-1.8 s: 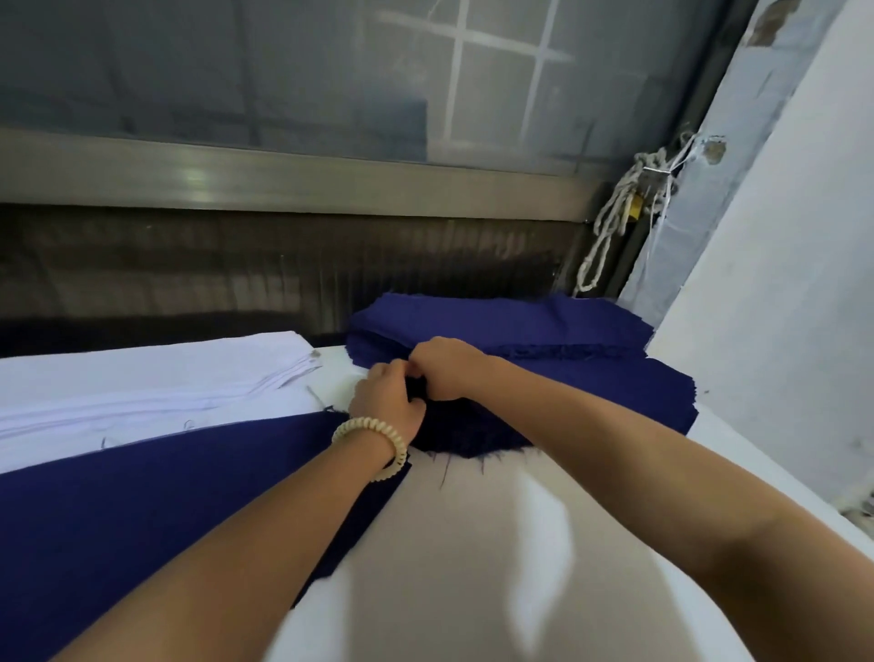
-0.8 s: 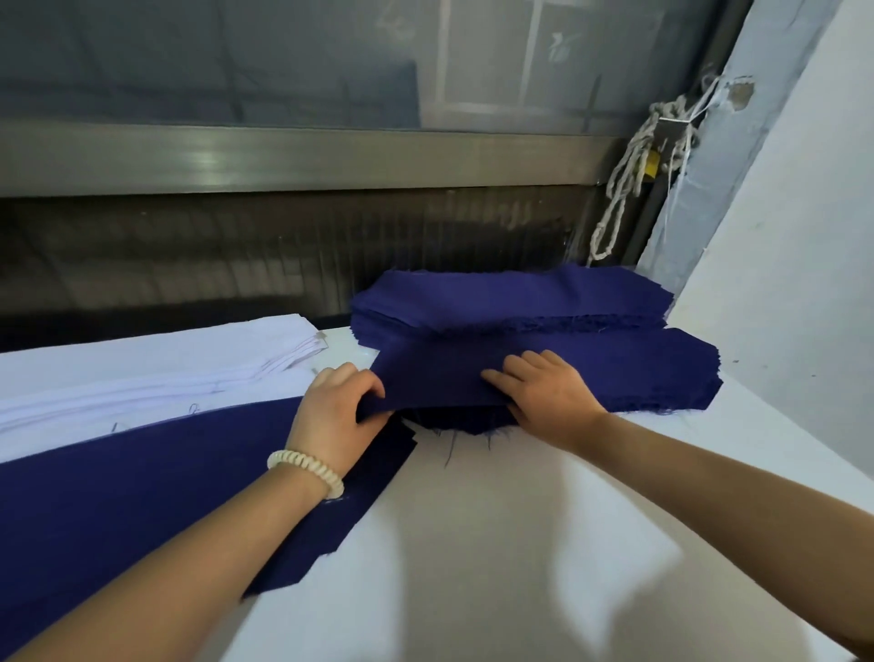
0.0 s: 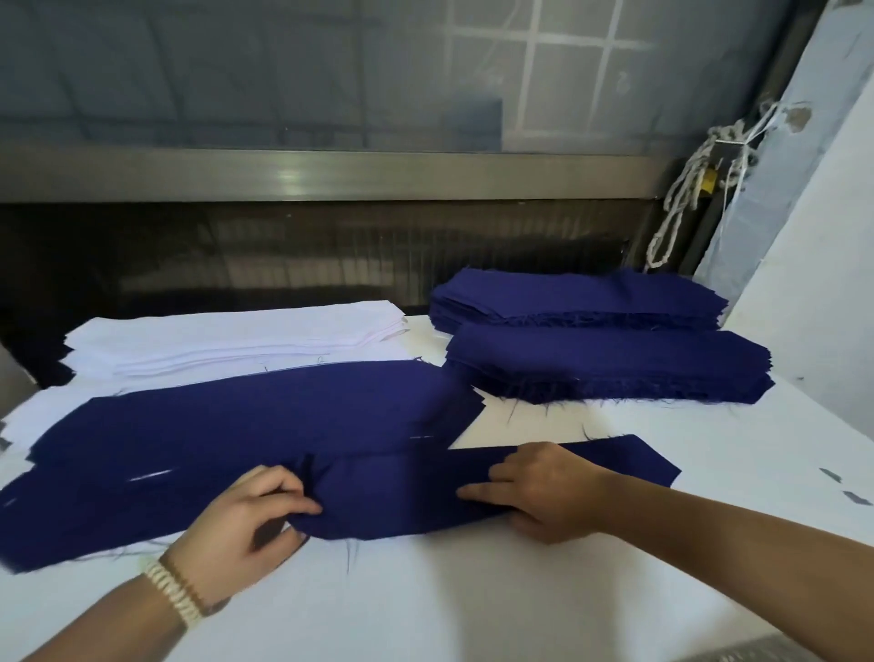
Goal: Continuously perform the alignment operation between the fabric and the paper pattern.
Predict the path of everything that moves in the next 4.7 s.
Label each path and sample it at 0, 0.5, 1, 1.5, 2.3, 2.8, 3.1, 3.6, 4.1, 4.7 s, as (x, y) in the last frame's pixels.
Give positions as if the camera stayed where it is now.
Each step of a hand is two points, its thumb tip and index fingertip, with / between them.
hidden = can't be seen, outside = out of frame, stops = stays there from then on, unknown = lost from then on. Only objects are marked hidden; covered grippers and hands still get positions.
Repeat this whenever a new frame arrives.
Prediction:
navy fabric piece: (471, 487) (435, 507) (427, 537) stops
white paper pattern: (225, 370) (225, 370) (225, 370) (225, 370) (225, 370) (299, 336) (339, 341) (375, 441) (413, 480) (417, 489)
left hand: (306, 526)/(322, 519) (272, 541)/(303, 480) (216, 399)/(222, 387) (225, 381)/(202, 401) (235, 394)/(192, 387) (230, 373)/(188, 327) (229, 387)/(237, 332) (259, 458)/(305, 420) (250, 523)/(289, 511) (263, 533)/(292, 531)
right hand: (502, 504)/(453, 477) (460, 523)/(427, 491) (386, 364)/(380, 341) (357, 365)/(369, 350) (360, 369)/(358, 333) (379, 313)/(384, 271) (439, 336)/(441, 289) (533, 417)/(511, 354) (572, 452)/(538, 416) (600, 455)/(579, 451)

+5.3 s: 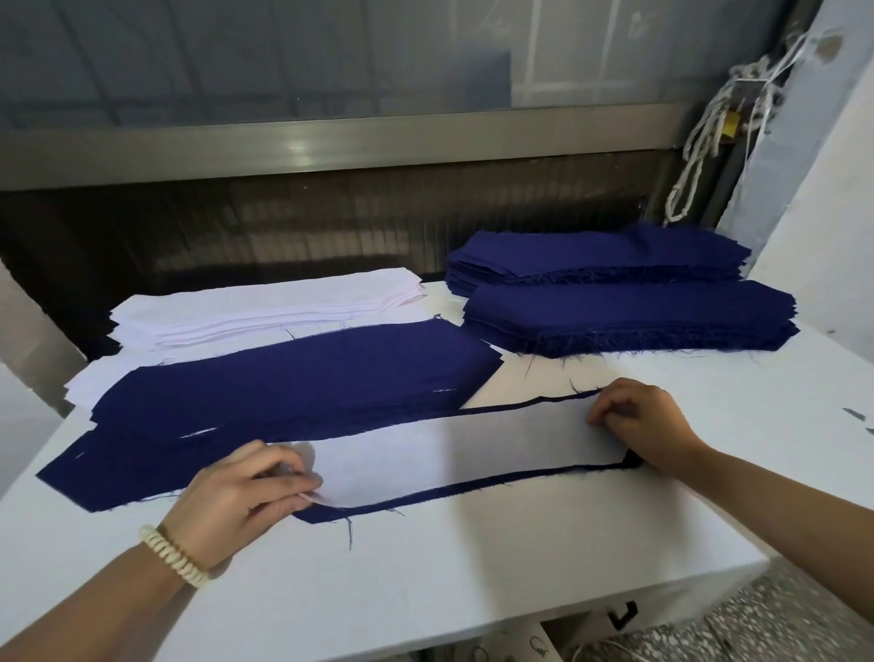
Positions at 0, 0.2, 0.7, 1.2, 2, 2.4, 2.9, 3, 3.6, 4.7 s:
white paper pattern: (253, 340) (253, 340) (253, 340) (253, 340) (253, 340) (253, 340) (253, 340) (253, 340) (253, 340) (325, 303)
left hand: (309, 486)/(319, 479) (314, 488)/(316, 485) (310, 481)/(309, 493) (295, 496)/(305, 502) (250, 371)/(247, 355) (241, 360)/(222, 356) (242, 361)/(214, 354) (241, 361)/(213, 354) (231, 365)/(209, 352) (247, 337)/(229, 305)
right hand: (616, 418)/(592, 424) (617, 416)/(597, 421) (634, 405)/(606, 403) (605, 411)/(585, 411) (456, 333)/(448, 310) (390, 335)/(389, 318) (380, 343)/(389, 319) (380, 342)/(388, 315) (383, 342)/(387, 328) (433, 282)/(425, 278)

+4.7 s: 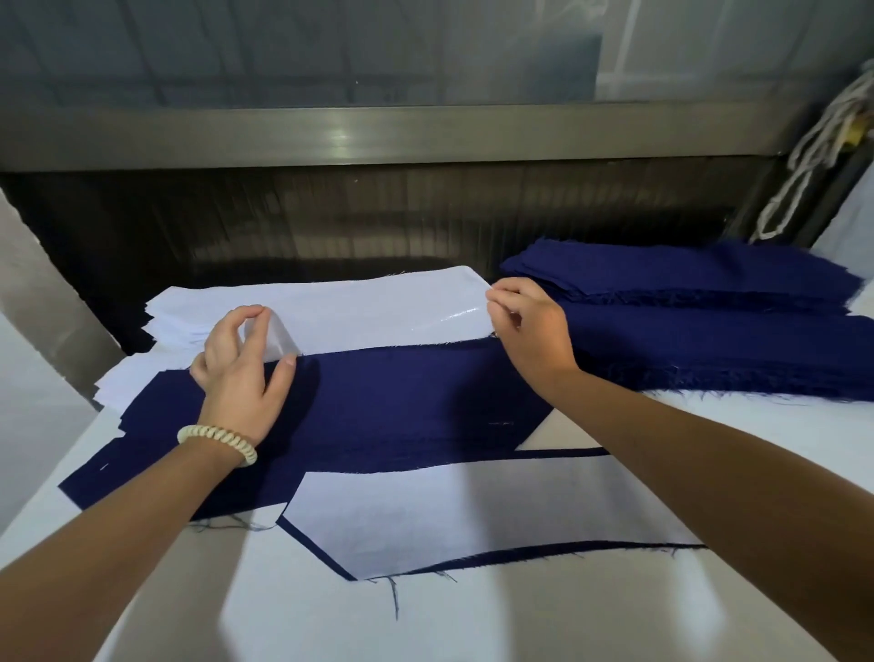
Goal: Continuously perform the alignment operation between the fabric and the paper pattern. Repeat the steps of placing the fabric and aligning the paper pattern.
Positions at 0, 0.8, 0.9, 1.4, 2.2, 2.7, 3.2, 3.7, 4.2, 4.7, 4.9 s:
white paper pattern: (376, 317) (458, 365) (469, 374) (495, 416) (496, 429) (492, 446) (498, 477) (499, 478) (499, 476) (495, 466) (493, 482)
left hand: (287, 349)/(271, 311) (318, 407)/(324, 330) (329, 411)/(330, 339) (332, 399)/(329, 375) (322, 436)/(335, 428) (308, 439)/(324, 448) (310, 463)/(321, 472) (344, 527)/(350, 483) (333, 502)/(346, 510) (303, 450)/(321, 448) (316, 464)/(331, 455)
right hand: (497, 299)/(486, 293) (604, 354)/(581, 337) (621, 363)/(600, 353) (682, 399)/(656, 399) (676, 432)/(646, 439) (683, 441)/(658, 451) (683, 451)/(652, 451) (687, 460)/(657, 458) (689, 463)/(657, 460) (685, 464)/(673, 472) (691, 467)/(677, 477)

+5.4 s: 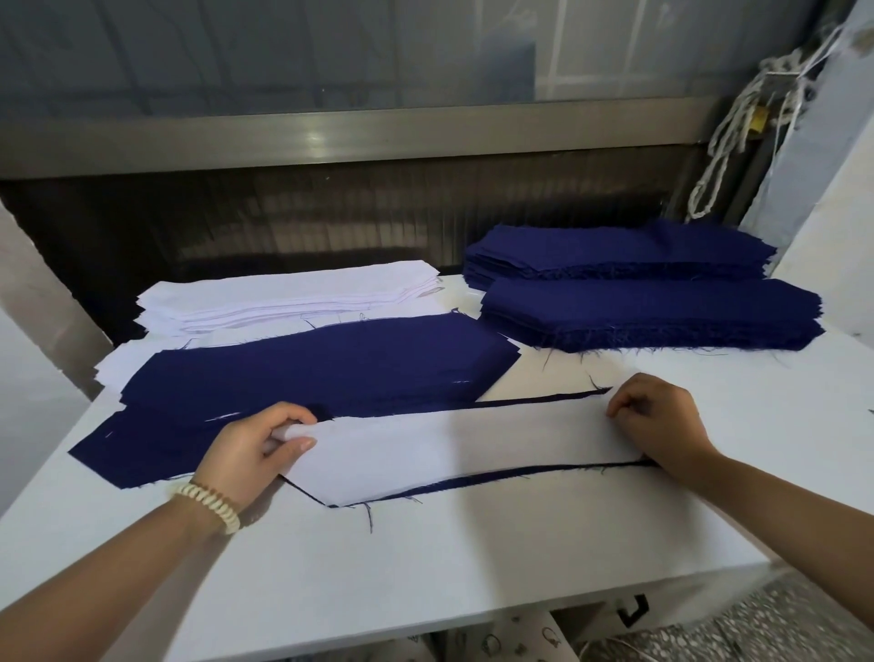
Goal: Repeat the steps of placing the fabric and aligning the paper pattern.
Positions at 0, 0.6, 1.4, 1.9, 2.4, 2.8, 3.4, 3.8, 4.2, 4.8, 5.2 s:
white paper pattern: (457, 442) (459, 443) (458, 443) (480, 450) stops
navy fabric piece: (651, 302) (651, 302) (651, 302) (651, 302) (651, 302) (655, 296) (675, 291) (663, 286) (575, 296) (467, 381) (479, 429)
left hand: (308, 443)/(315, 430) (310, 449)/(311, 421) (302, 443)/(313, 445) (317, 405)/(334, 397) (416, 355)/(420, 344) (454, 340)/(460, 329) (516, 305)/(533, 257) (541, 261)/(541, 280) (459, 302)/(466, 292) (339, 418)/(356, 384) (316, 435)/(326, 422)
right hand: (623, 411)/(607, 417) (633, 414)/(615, 418) (627, 412)/(608, 419) (571, 350)/(562, 324) (536, 317)/(537, 308) (554, 308)/(544, 299) (546, 279)/(544, 289) (569, 310)/(575, 263) (634, 312)/(630, 279) (616, 364)/(596, 342) (636, 413)/(608, 391)

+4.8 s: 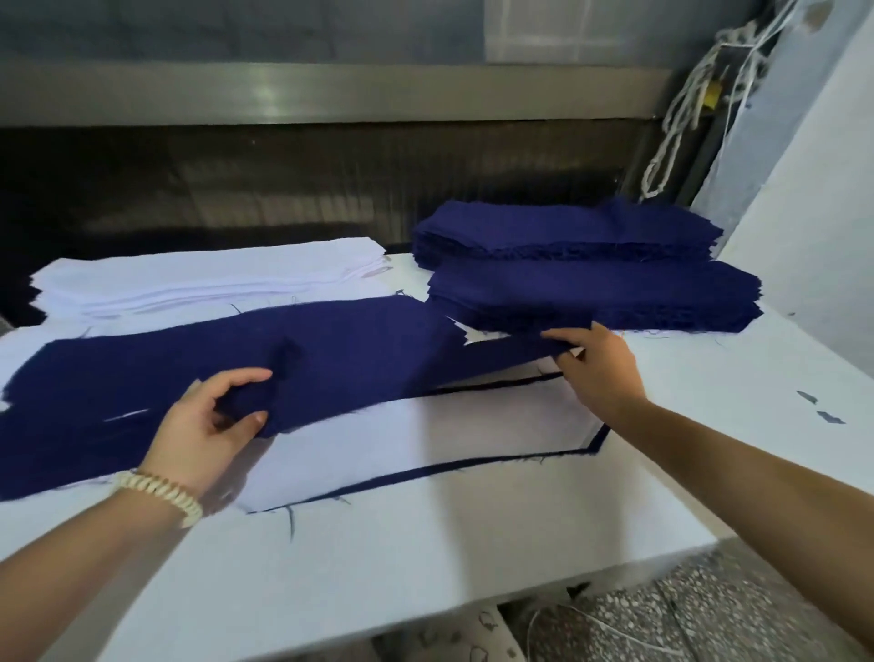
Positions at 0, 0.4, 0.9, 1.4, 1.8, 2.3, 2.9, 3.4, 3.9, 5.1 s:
navy fabric piece: (403, 371) (413, 424) (411, 420) (411, 425) (413, 436) (413, 437) (415, 434) (407, 436) (405, 438) (228, 340)
left hand: (263, 413)/(278, 377) (233, 434)/(242, 420) (230, 442)/(243, 431) (215, 450)/(228, 446) (226, 462)/(231, 460) (222, 462)/(230, 459) (218, 466)/(228, 445) (231, 459)/(194, 427) (218, 456)/(216, 421) (22, 344)/outside
right hand: (562, 349)/(542, 327) (578, 400)/(552, 378) (574, 381)/(549, 371) (574, 387)/(559, 388) (586, 407)/(572, 417) (601, 399)/(579, 414) (591, 403)/(585, 373) (566, 399)/(581, 364) (584, 409)/(552, 368) (438, 314)/(413, 304)

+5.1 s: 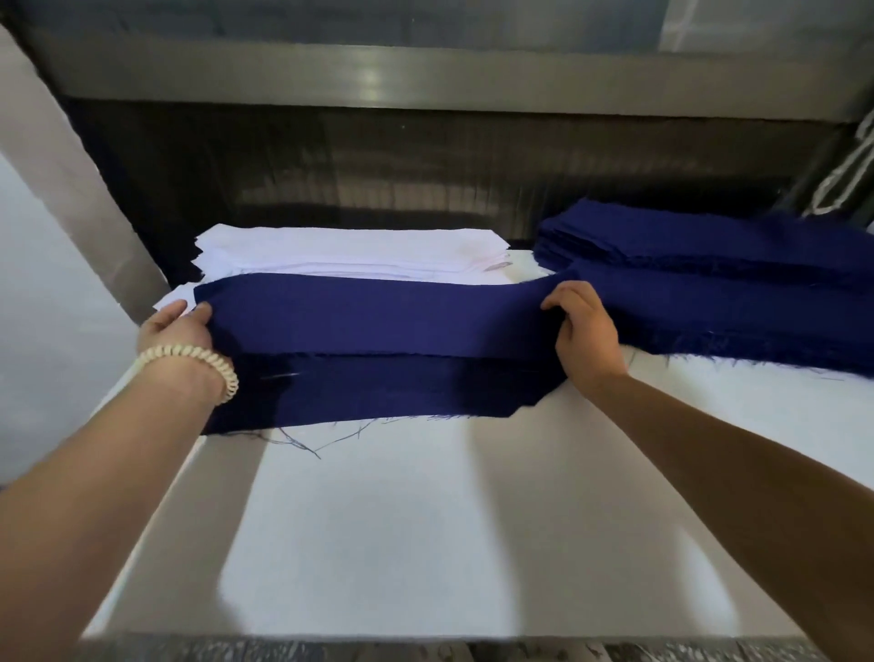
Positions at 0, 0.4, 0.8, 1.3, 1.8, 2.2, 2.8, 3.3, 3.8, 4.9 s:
navy fabric piece: (382, 319) (380, 326) (385, 324) (414, 323) (422, 321) (417, 320) (376, 322) stops
navy fabric piece: (731, 306) (731, 306) (731, 306) (731, 306) (731, 306) (731, 306) (731, 306) (731, 306) (731, 306) (750, 312)
left hand: (204, 299)/(182, 291) (195, 314)/(198, 314) (210, 329)/(176, 314) (331, 330)/(279, 332) (304, 339)/(261, 325) (301, 330)/(261, 293) (252, 322)/(212, 300) (292, 332)/(266, 304) (424, 322)/(410, 298) (546, 328)/(564, 283)
right hand: (574, 318)/(547, 305) (563, 326)/(536, 314) (589, 323)/(568, 313) (621, 311)/(624, 290) (603, 318)/(601, 297) (549, 308)/(553, 296) (472, 325)/(474, 305) (529, 300)/(516, 286) (620, 300)/(618, 279) (596, 322)/(599, 323)

